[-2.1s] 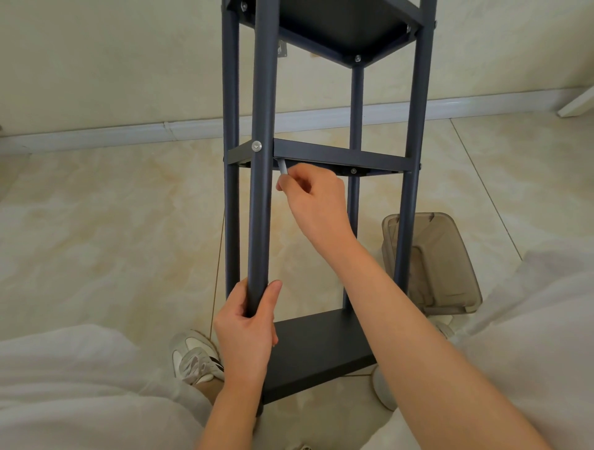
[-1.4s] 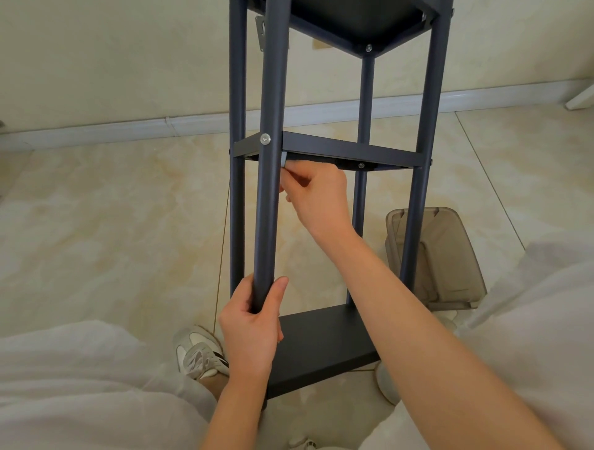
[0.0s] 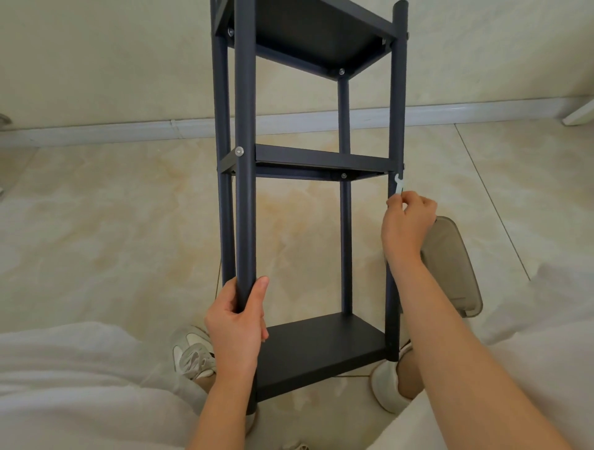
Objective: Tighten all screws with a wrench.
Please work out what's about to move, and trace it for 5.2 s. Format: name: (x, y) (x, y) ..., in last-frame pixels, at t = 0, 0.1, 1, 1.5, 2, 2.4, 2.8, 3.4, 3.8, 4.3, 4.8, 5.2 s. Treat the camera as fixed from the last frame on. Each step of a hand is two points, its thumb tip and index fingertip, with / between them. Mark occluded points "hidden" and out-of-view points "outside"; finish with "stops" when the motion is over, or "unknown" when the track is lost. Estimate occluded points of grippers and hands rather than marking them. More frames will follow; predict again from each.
black three-tier shelf: (306, 169) (306, 169) (293, 160) (285, 145) (314, 138) (329, 145) (324, 152) (301, 160) (296, 160) (299, 158) (306, 159) (305, 157)
small silver wrench: (399, 188) (398, 191) (368, 153) (324, 145) (274, 179) (279, 174) (273, 175) (285, 190) (274, 185) (274, 169) stops
left hand: (262, 280)/(262, 293) (261, 279)/(262, 289) (233, 271)/(230, 287) (207, 257)/(205, 252) (278, 237)/(263, 209) (283, 251)/(310, 242) (303, 257)/(294, 251) (264, 265)/(263, 251) (260, 265)/(262, 255) (261, 266)/(259, 251) (265, 268)/(262, 253) (261, 266)/(257, 248)
right hand: (398, 199)/(388, 202) (395, 203)/(385, 208) (374, 167)/(376, 180) (330, 159)/(332, 183) (286, 181)/(283, 202) (291, 177)/(287, 203) (283, 180)/(280, 203) (291, 197)/(287, 218) (278, 196)/(266, 208) (274, 170)/(263, 183) (275, 171)/(281, 194) (272, 170)/(273, 196)

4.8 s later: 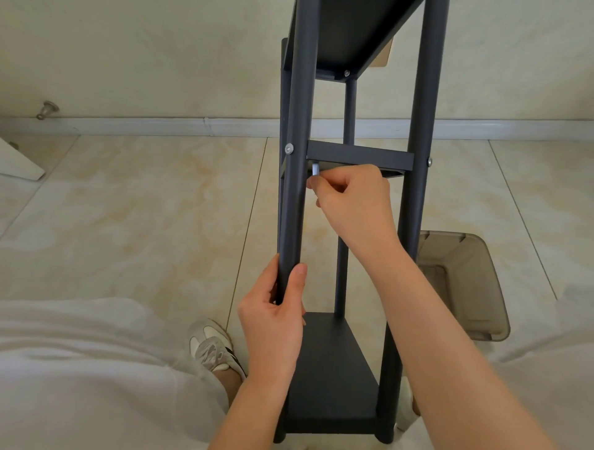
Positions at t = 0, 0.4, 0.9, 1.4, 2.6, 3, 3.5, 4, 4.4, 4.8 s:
black three-tier shelf: (347, 165) (347, 164) (341, 163) (349, 165) (351, 166) (354, 166) (358, 165) (360, 166) (357, 167) (349, 165)
small silver wrench: (316, 173) (311, 172) (304, 168) (317, 178) (314, 171) (321, 181) (322, 175) (326, 173) (318, 172) (312, 169)
right hand: (315, 175)/(317, 198) (310, 174)/(309, 199) (303, 172)/(302, 181) (320, 183)/(314, 204) (312, 176)/(305, 177) (321, 188)/(322, 211) (324, 181)/(322, 199) (324, 178)/(322, 204) (316, 180)/(304, 185) (310, 176)/(301, 179)

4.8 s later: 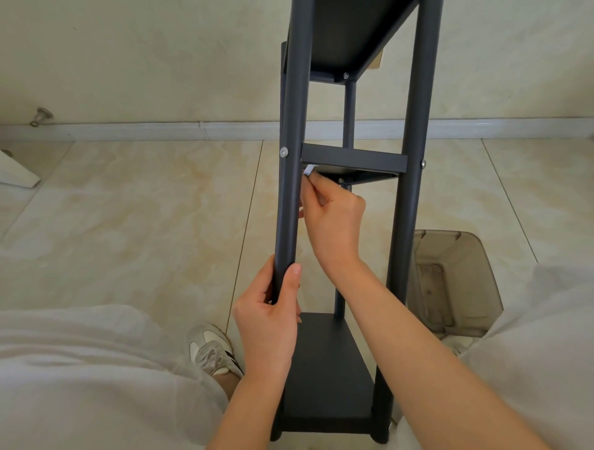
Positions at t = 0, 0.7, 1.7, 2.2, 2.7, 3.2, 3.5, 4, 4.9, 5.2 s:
black three-tier shelf: (344, 167) (339, 165) (339, 164) (338, 163) (334, 139) (334, 124) (320, 115) (277, 113) (244, 109) (236, 80)
small silver wrench: (308, 172) (405, 196) hidden hidden hidden hidden hidden hidden hidden hidden
left hand: (293, 268)/(292, 255) (296, 257)/(298, 259) (296, 251)/(300, 253) (297, 254)/(296, 253) (277, 235)/(280, 229) (359, 104)/(343, 57) (474, 2)/(436, 6) outside/(289, 8) (176, 6)/(158, 18) outside
right hand: (306, 179)/(298, 182) (406, 215)/(400, 223) (426, 270)/(423, 277) (418, 151)/(369, 186) (412, 145)/(371, 179) (387, 161)/(354, 195) (378, 175)/(351, 205) (369, 119)/(333, 159) (335, 9)/(343, 17) outside

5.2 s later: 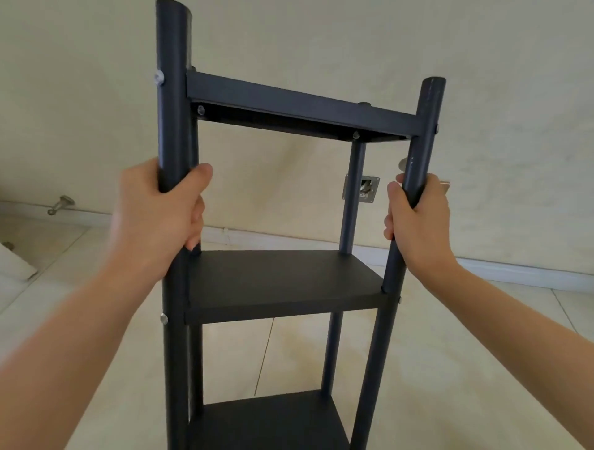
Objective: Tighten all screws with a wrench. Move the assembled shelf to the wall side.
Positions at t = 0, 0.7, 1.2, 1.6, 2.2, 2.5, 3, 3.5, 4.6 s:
black three-tier shelf: (283, 283) outside hidden hidden hidden outside outside outside outside
left hand: (204, 164)/(190, 191) outside unknown
right hand: (393, 182)/(398, 184) outside unknown

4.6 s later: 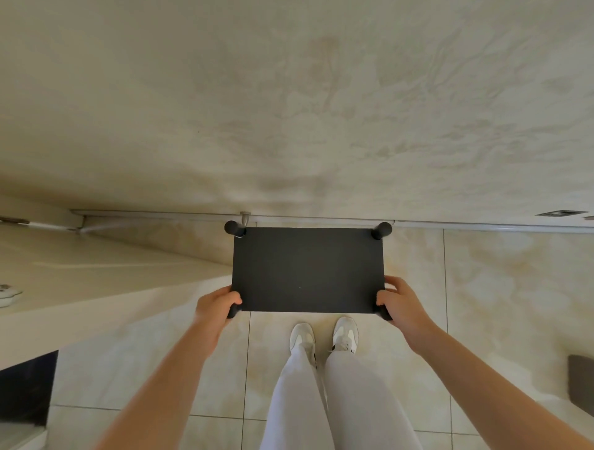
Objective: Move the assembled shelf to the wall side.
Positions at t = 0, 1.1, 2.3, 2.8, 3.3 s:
black three-tier shelf: (308, 270) (302, 240) (269, 222) stops
left hand: (236, 304)/(242, 301) (253, 210)/(244, 212) (216, 198)/(211, 204) (214, 200)/(208, 206) (208, 219)/(190, 209)
right hand: (381, 299)/(376, 283) (360, 231)/(360, 234) (329, 208)/(330, 201) (330, 206)/(333, 198) (340, 208)/(346, 203)

